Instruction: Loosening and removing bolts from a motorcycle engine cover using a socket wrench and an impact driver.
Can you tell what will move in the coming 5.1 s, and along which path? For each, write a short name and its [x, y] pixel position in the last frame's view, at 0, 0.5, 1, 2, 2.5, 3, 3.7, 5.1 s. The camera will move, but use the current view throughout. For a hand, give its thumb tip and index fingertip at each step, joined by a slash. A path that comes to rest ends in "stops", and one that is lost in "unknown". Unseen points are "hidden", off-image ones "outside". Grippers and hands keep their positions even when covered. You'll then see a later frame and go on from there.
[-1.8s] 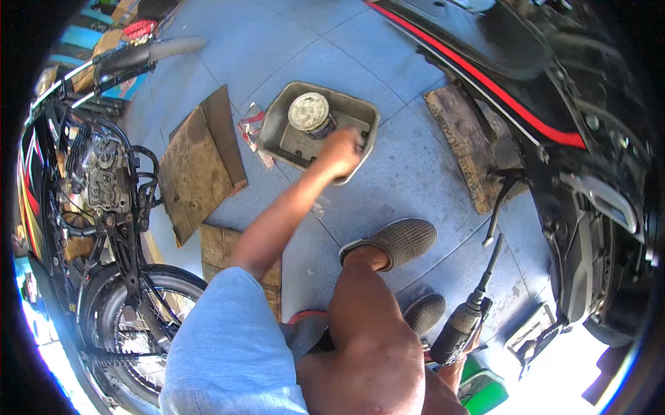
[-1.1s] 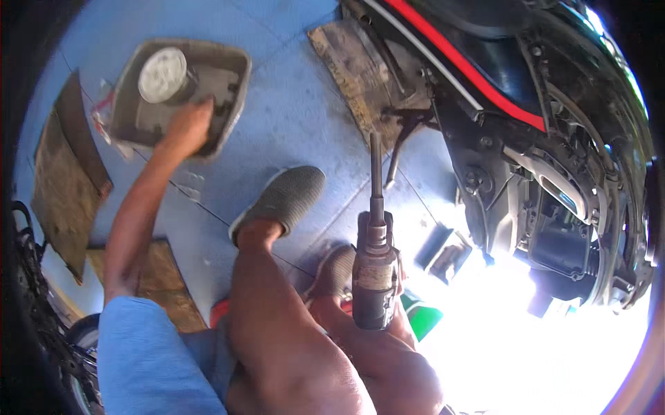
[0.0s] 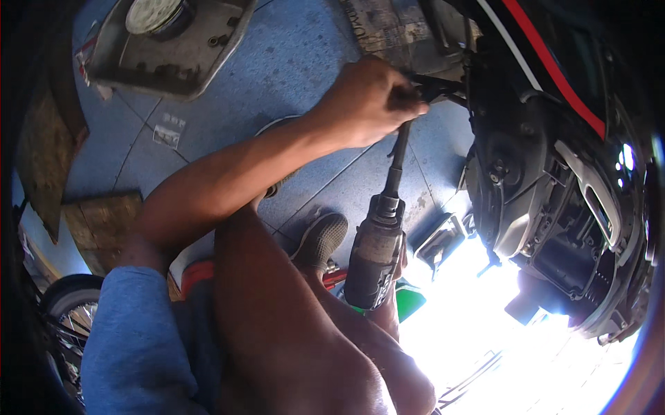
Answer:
cordless impact driver with long socket: [377, 244] [374, 227] [379, 216] [390, 214] [396, 219] [404, 211] [376, 218] [395, 189]
left hand: [418, 110]/[409, 108] [449, 88]/[448, 97] [454, 77]/[459, 90] [463, 65]/[463, 68] [466, 71]/[470, 63] [472, 67]/[469, 62] [434, 71]/[435, 76] [469, 70]/[466, 76]
right hand: [394, 239]/[381, 220] [395, 221]/[382, 205] [386, 212]/[388, 198] [412, 210]/[391, 188] [418, 214]/[396, 191] [421, 218]/[405, 192] [401, 214]/[380, 196] [415, 200]/[393, 172]

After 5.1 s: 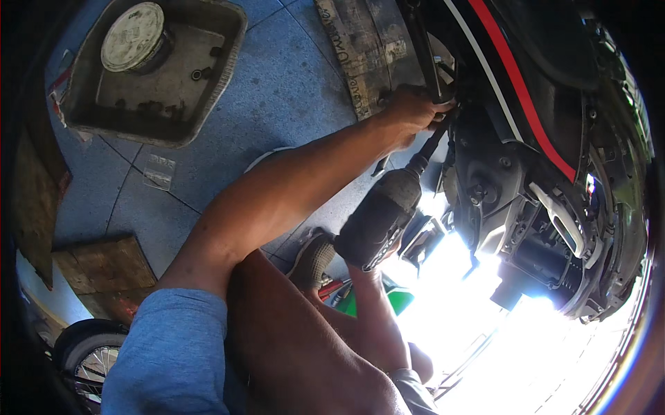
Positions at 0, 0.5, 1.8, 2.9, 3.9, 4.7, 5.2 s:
cordless impact driver with long socket: [383, 211] [386, 204] [372, 187] [379, 184] [380, 172] [323, 247] [324, 272]
left hand: [452, 99]/[449, 104] [463, 97]/[456, 96] [462, 94]/[451, 96] [468, 93]/[461, 88] [459, 104]/[450, 97] [215, 98]/[211, 88] [174, 96]/[178, 85]
right hand: [402, 219]/[380, 195] [357, 201]/[382, 188] [349, 188]/[380, 180] [341, 180]/[369, 176] [339, 174]/[380, 167] [319, 247]/[324, 231] [312, 270]/[328, 251]

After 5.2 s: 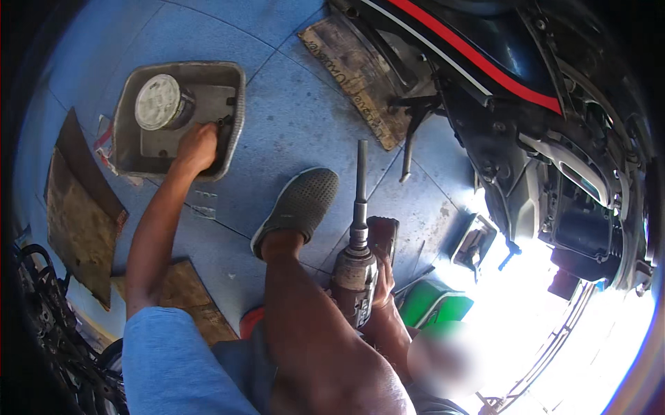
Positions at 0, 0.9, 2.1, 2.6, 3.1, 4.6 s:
cordless impact driver with long socket: [355, 275] [391, 265] [413, 230] [407, 228] [415, 227] [418, 224]
left hand: [207, 143]/[209, 133] [425, 157]/[426, 162] [468, 133]/[468, 130] [468, 143]/[467, 129] [470, 143]/[471, 138] [478, 160]/[479, 151]
right hand: [345, 275]/[356, 254] [390, 266]/[403, 251] [387, 235]/[422, 222] [382, 236]/[419, 226] [390, 233]/[428, 220] [389, 227]/[414, 220]

